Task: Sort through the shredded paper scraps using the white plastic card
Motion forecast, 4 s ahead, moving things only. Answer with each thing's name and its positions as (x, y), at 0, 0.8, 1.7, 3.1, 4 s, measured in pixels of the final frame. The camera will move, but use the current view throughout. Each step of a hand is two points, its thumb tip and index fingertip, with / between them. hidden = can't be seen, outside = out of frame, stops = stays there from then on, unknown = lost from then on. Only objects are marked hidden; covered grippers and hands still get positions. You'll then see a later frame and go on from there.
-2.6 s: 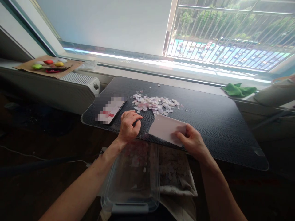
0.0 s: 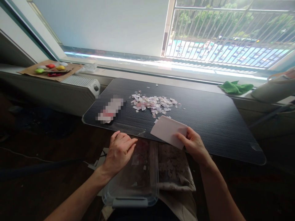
white plastic card: (169, 131) (181, 153) (191, 168) (192, 169) (190, 166)
left hand: (133, 143)/(138, 142) (118, 149)/(119, 137) (124, 152)/(127, 138) (122, 147)/(124, 138) (125, 147)/(123, 136)
right hand: (175, 134)/(176, 131) (190, 154)/(189, 152) (198, 168)/(194, 168) (201, 170)/(200, 172) (197, 165)/(197, 169)

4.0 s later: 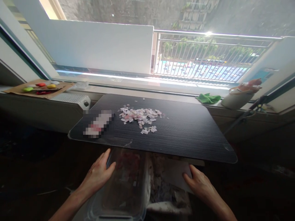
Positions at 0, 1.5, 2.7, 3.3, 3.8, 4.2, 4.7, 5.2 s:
white plastic card: (178, 174) (175, 135) (160, 132) (160, 132) (158, 134) (164, 136) stops
left hand: (112, 160)/(111, 149) (130, 139)/(134, 138) (134, 140)/(136, 139) (130, 139)/(134, 139) (128, 136)/(135, 135) (127, 140)/(134, 137) (134, 148)/(143, 144) (136, 151)/(145, 146)
right hand: (183, 172)/(185, 177) (181, 137)/(181, 136) (165, 132)/(167, 131) (164, 133)/(166, 132) (162, 136)/(164, 135) (167, 139)/(170, 137) stops

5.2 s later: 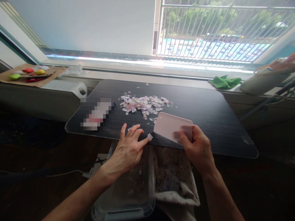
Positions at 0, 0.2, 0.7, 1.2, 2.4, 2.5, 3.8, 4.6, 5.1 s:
white plastic card: (173, 128) (168, 129) (180, 129) (164, 133) (159, 133) (159, 134) (165, 136) (157, 127) (160, 120)
left hand: (141, 144)/(151, 139) (141, 144)/(150, 139) (142, 139)/(147, 136) (136, 138)/(144, 134) (136, 138)/(141, 136) (136, 138)/(141, 136) (138, 137)/(142, 134) (120, 134)/(124, 129) (120, 136)/(126, 132)
right hand: (178, 132)/(179, 130) (176, 132)/(177, 130) (186, 134)/(188, 131) (172, 139)/(173, 137) (168, 139)/(168, 137) (168, 140)/(167, 137) (173, 141)/(174, 139) (164, 133)/(164, 130) (168, 125)/(169, 124)

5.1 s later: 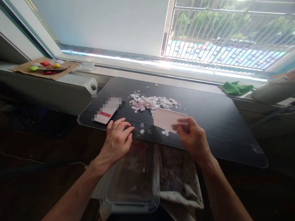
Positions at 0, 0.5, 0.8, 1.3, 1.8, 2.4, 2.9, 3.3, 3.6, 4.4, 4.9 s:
white plastic card: (170, 121) (157, 124) (184, 127) (166, 131) (155, 123) (161, 124) (156, 130) (161, 132) (156, 130) (190, 131) (188, 129)
small clump of paper scraps: (165, 133) (165, 133) (165, 133) (165, 133) (165, 133) (165, 133) (165, 133) (165, 133) (165, 133) (165, 133) (180, 138)
left hand: (130, 133)/(135, 129) (132, 134)/(137, 131) (132, 133)/(138, 130) (131, 127)/(136, 124) (130, 128)/(135, 124) (130, 128)/(135, 125) (130, 128)/(135, 125) (130, 128)/(135, 125) (130, 127)/(134, 124) (130, 127)/(134, 123) (141, 131)/(145, 129)
right hand: (179, 126)/(179, 125) (167, 129)/(165, 127) (191, 132)/(191, 129) (173, 132)/(174, 131) (163, 123)/(164, 121) (168, 126)/(169, 125) (164, 130)/(165, 128) (169, 133)/(170, 132) (164, 131)/(165, 130) (199, 134)/(202, 132) (195, 131)/(195, 128)

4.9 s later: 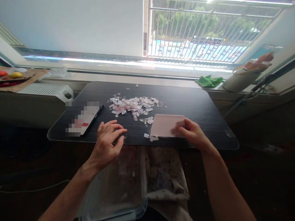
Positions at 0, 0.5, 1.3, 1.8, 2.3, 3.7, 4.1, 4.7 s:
white plastic card: (168, 126) (171, 127) (175, 131) (171, 132) (162, 127) (172, 119) (163, 116) (158, 129)
small clump of paper scraps: (153, 138) (155, 141) (154, 142) (154, 144) (151, 143) hidden hidden hidden
left hand: (122, 135)/(126, 132) (117, 123)/(120, 120) stops
right hand: (174, 127)/(175, 124) (177, 129)/(177, 125) (180, 132)/(180, 128) (178, 133)/(177, 129) (169, 128)/(169, 124) (178, 120)/(179, 118) (169, 119)/(169, 116) (163, 131)/(165, 130)

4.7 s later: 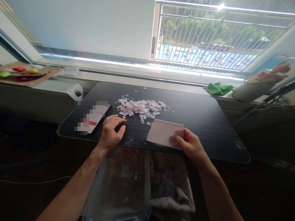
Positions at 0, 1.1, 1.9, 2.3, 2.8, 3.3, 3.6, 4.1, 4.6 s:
white plastic card: (165, 134) (183, 131) (183, 135) (186, 133) (187, 135) (178, 130) (183, 131) (185, 138) (184, 137)
left hand: (123, 125)/(126, 122) (124, 125)/(125, 122) (123, 125)/(125, 122) (134, 134)/(139, 131) (159, 148)/(166, 144) (155, 147)/(160, 141) (139, 127)/(142, 121) (127, 122)/(128, 114) (126, 123)/(127, 114)
right hand: (171, 137)/(173, 136) (189, 134)/(190, 131) (190, 137)/(190, 133) (194, 136)/(193, 132) (195, 137)/(195, 134) (186, 133)/(186, 131) (191, 134)/(190, 131) (192, 140)/(191, 137) (191, 140)/(190, 136)

